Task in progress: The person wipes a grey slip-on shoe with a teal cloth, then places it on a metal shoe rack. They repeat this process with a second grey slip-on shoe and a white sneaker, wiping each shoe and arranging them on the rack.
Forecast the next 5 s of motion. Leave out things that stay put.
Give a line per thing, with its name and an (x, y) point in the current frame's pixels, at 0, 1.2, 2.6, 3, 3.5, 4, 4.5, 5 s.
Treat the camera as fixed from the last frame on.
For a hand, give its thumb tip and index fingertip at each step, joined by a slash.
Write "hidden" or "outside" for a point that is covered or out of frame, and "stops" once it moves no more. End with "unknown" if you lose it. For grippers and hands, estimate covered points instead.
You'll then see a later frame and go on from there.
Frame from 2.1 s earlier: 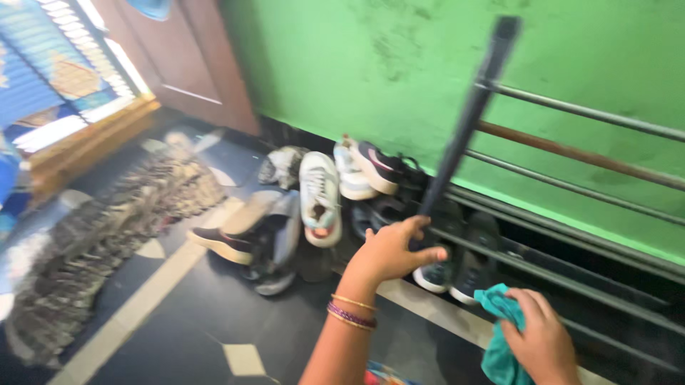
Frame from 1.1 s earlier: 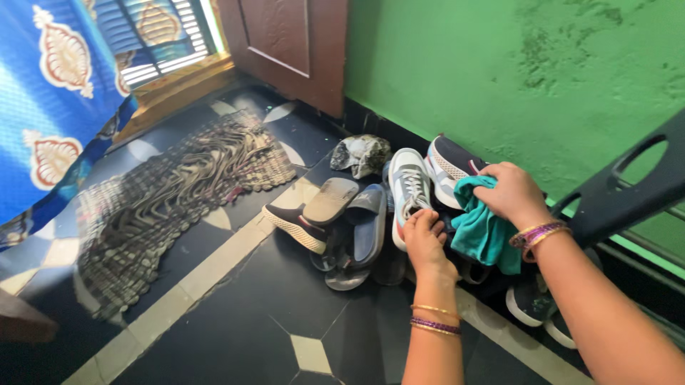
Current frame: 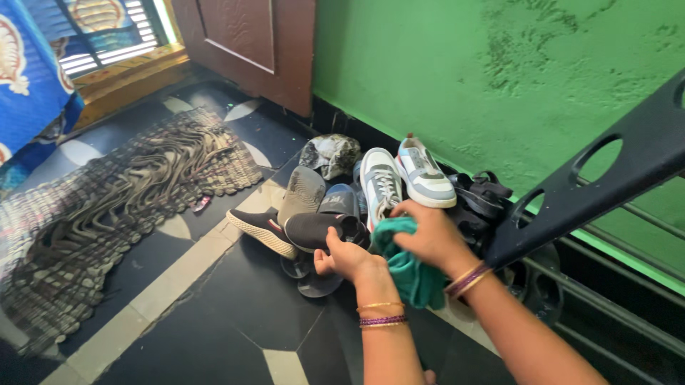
teal cloth: (410, 265) (490, 295) (494, 294) (492, 291) (499, 292) (501, 290) (501, 289) (496, 260)
black knit slip-on shoe: (321, 232) (337, 235) stops
pair of grey slip-on shoes: (532, 282) (532, 282) (675, 359) outside outside outside outside outside
left hand: (328, 231)/(321, 247) (512, 236)/(493, 225) (519, 267)/(496, 244) (516, 265)/(492, 244) (523, 267)/(500, 244) (525, 268)/(502, 244) (525, 268)/(502, 242) (481, 218)/(461, 201)
right hand: (399, 236)/(396, 217) (497, 255)/(511, 236) outside outside (675, 261)/outside (679, 241)/outside (667, 253)/outside (493, 288)/(514, 221)

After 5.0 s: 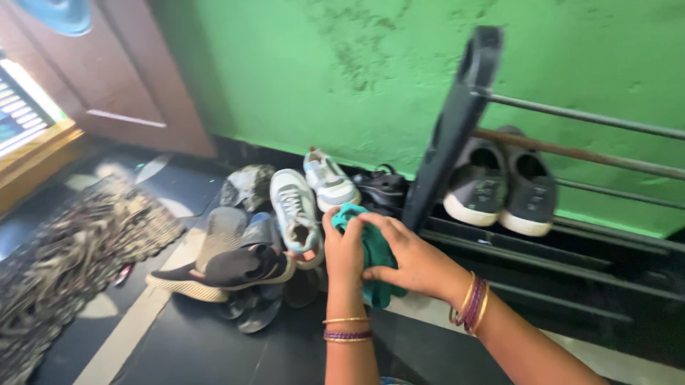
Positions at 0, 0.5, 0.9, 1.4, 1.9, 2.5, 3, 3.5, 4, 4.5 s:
teal cloth: (371, 251) (343, 207) (378, 222) (375, 223) (327, 225) (383, 232) (646, 346) outside outside outside
white lace-up sneaker: (295, 214) (295, 214) (295, 206) (309, 176) (291, 160) (346, 161) (609, 240) outside outside outside
left hand: (356, 217)/(342, 206) (315, 213)/(306, 209) (338, 238)/(315, 240) (324, 219)/(321, 218) (324, 240)/(321, 215) (368, 271)/(356, 237) outside/(616, 337) outside outside outside
right hand: (365, 278)/(366, 215) (341, 191)/(359, 170) (386, 210)/(387, 189) (391, 224)/(396, 192) (318, 199)/(316, 167) (371, 250)/(404, 179) outside outside outside outside

